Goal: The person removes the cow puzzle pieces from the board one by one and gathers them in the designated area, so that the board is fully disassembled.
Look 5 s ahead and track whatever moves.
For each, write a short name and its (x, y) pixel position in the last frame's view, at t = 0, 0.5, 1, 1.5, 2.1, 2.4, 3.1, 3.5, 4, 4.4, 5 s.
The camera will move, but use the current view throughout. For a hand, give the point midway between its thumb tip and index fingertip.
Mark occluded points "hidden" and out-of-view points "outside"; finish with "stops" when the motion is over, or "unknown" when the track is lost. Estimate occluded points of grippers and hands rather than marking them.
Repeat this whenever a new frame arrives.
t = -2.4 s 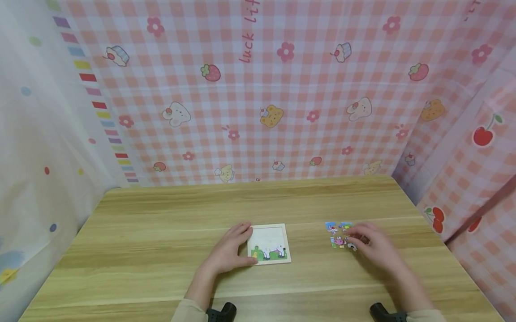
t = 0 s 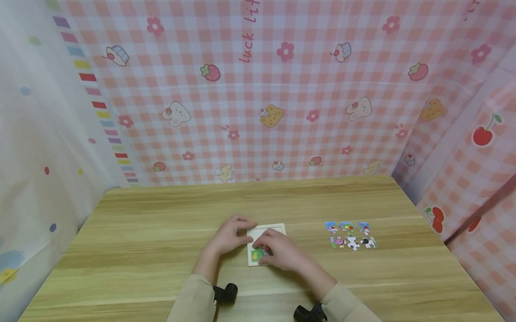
green puzzle piece with yellow figure: (256, 255) (256, 254) (257, 253) (256, 253) (256, 254) (260, 249) (284, 252) (304, 253) (330, 256) (340, 257) (343, 258)
right hand: (255, 251) (255, 250) (256, 250) (254, 249) (253, 246) (257, 241) (281, 243) (300, 244) (325, 247) (334, 249) (335, 248)

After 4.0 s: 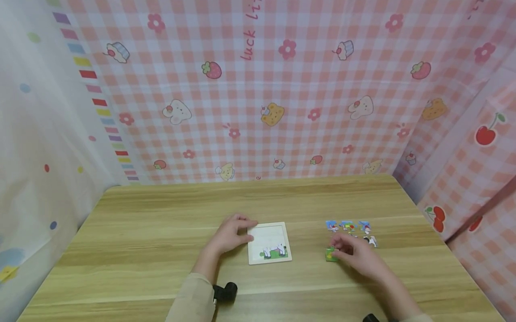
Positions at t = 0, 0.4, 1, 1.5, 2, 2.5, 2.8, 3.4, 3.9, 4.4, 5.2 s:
green puzzle piece with yellow figure: (331, 255) (340, 256) stops
right hand: (325, 246) (334, 248) (336, 247) (334, 247) (334, 246) (333, 244) (318, 247) (289, 248) (275, 246) (267, 248) (265, 250)

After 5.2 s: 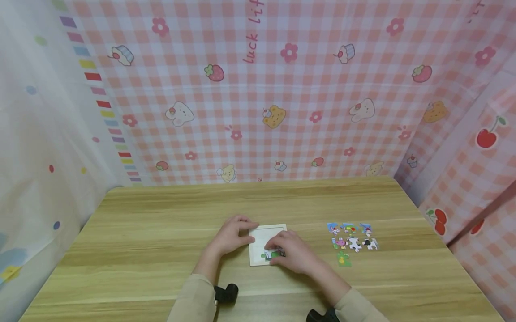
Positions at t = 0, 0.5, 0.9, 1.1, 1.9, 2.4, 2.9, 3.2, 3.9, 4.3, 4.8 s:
puzzle piece with cow's front legs: (270, 255) (270, 254) (270, 254) (270, 254) (270, 254) (270, 253) (276, 252) (285, 251) (312, 245) (329, 246) (348, 248)
right hand: (266, 252) (266, 252) (266, 251) (267, 250) (267, 250) (267, 248) (274, 245) (283, 244) (309, 240) (324, 240) (343, 241)

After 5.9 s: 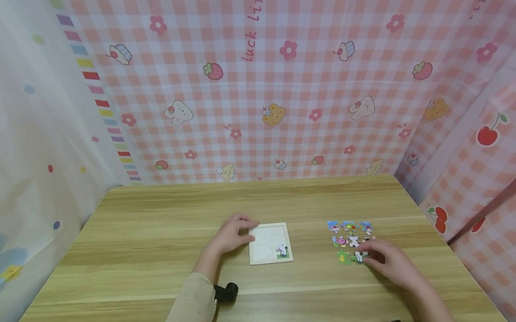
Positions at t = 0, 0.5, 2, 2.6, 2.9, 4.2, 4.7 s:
right hand: (353, 252) (354, 251) (351, 246) (320, 246) (301, 247) (277, 249) (277, 249)

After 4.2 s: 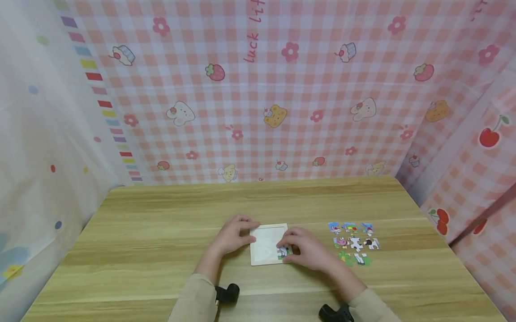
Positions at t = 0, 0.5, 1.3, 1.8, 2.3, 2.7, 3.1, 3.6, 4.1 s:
puzzle piece with cow's hind legs: (283, 252) (283, 252) (282, 252) (282, 252) (282, 252) (283, 251) (285, 251) (294, 252) (311, 255)
right hand: (278, 250) (278, 250) (278, 248) (278, 248) (278, 246) (279, 244) (281, 242) (290, 244) (306, 246)

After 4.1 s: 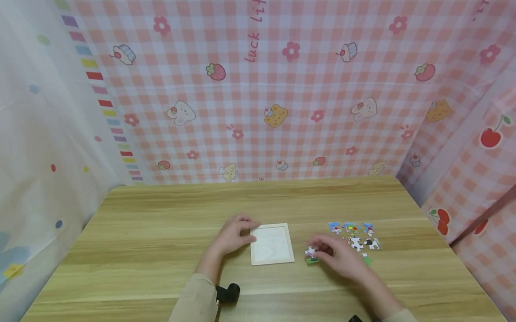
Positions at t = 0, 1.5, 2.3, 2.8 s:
puzzle piece with cow's hind legs: (311, 255) (359, 254) (376, 257) (382, 258)
right hand: (307, 246) (353, 245) (367, 248) (373, 248)

